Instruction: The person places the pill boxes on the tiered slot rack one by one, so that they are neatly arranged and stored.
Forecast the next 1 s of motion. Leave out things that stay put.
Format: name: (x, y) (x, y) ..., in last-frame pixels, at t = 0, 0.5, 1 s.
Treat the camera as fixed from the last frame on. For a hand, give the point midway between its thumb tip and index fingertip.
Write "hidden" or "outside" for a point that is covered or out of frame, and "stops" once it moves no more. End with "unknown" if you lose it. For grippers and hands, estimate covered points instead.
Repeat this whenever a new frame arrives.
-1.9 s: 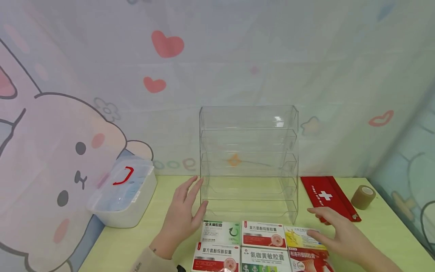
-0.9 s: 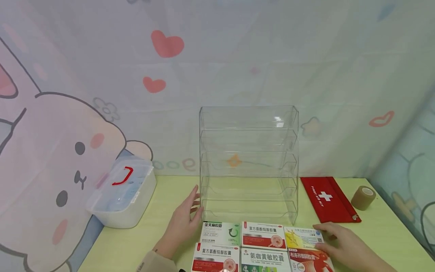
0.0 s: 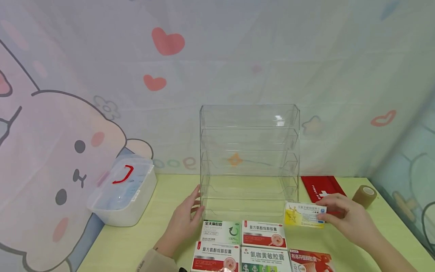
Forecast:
yellow and white pill box: (305, 215) (282, 182) (262, 148)
right hand: (308, 206) (288, 178) (269, 147)

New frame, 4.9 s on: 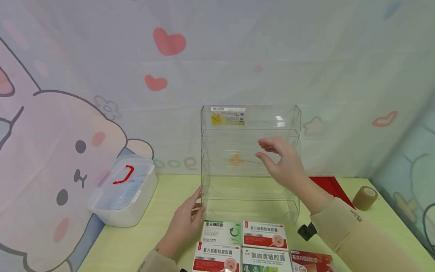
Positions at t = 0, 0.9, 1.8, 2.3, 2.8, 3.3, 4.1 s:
red pill box: (313, 263) (313, 263) (313, 263) (313, 264) (316, 263) (314, 252) (299, 209)
right hand: (254, 149) (286, 206) (309, 245) (312, 255) (313, 250) (314, 234) (303, 201)

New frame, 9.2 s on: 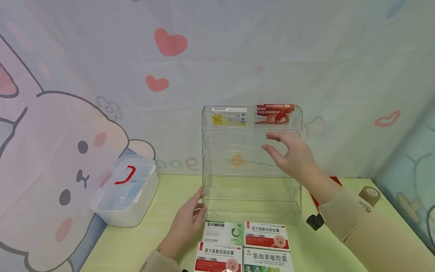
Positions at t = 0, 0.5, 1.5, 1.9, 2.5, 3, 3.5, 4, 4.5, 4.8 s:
white and red pill box: (266, 236) (266, 236) (266, 236) (266, 236) (266, 235) (267, 235) (267, 235) (267, 231) (263, 207) (259, 179)
right hand: (261, 142) (266, 177) (267, 219) (270, 223) (270, 227) (271, 226) (273, 222) (274, 217) (272, 199) (270, 176)

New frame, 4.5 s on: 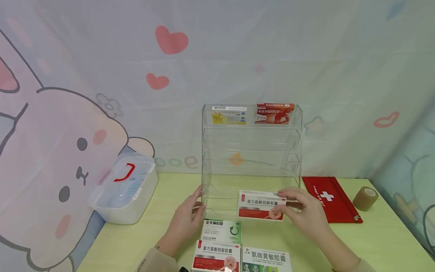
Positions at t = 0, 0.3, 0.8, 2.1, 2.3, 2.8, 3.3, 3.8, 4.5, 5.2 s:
white and red pill box: (262, 206) (258, 178) (251, 147) (236, 134) (234, 137) stops
right hand: (271, 198) (269, 175) (262, 145) (245, 132) (243, 134) (242, 134) (242, 134) (244, 149) (254, 192) (261, 224)

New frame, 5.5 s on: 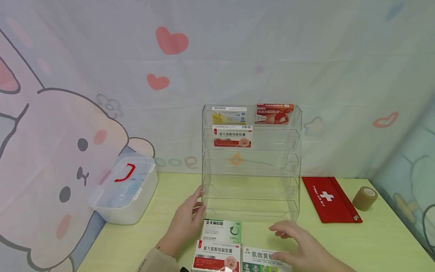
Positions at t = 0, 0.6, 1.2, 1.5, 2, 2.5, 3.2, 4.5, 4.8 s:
white pill box with green picture strip: (266, 261) (266, 261) (267, 261) (267, 261) (268, 258) (270, 252) (274, 215) (280, 123) (278, 123)
right hand: (266, 234) (267, 246) (267, 254) (267, 255) (268, 248) (270, 236) (277, 202) (287, 118) (283, 117)

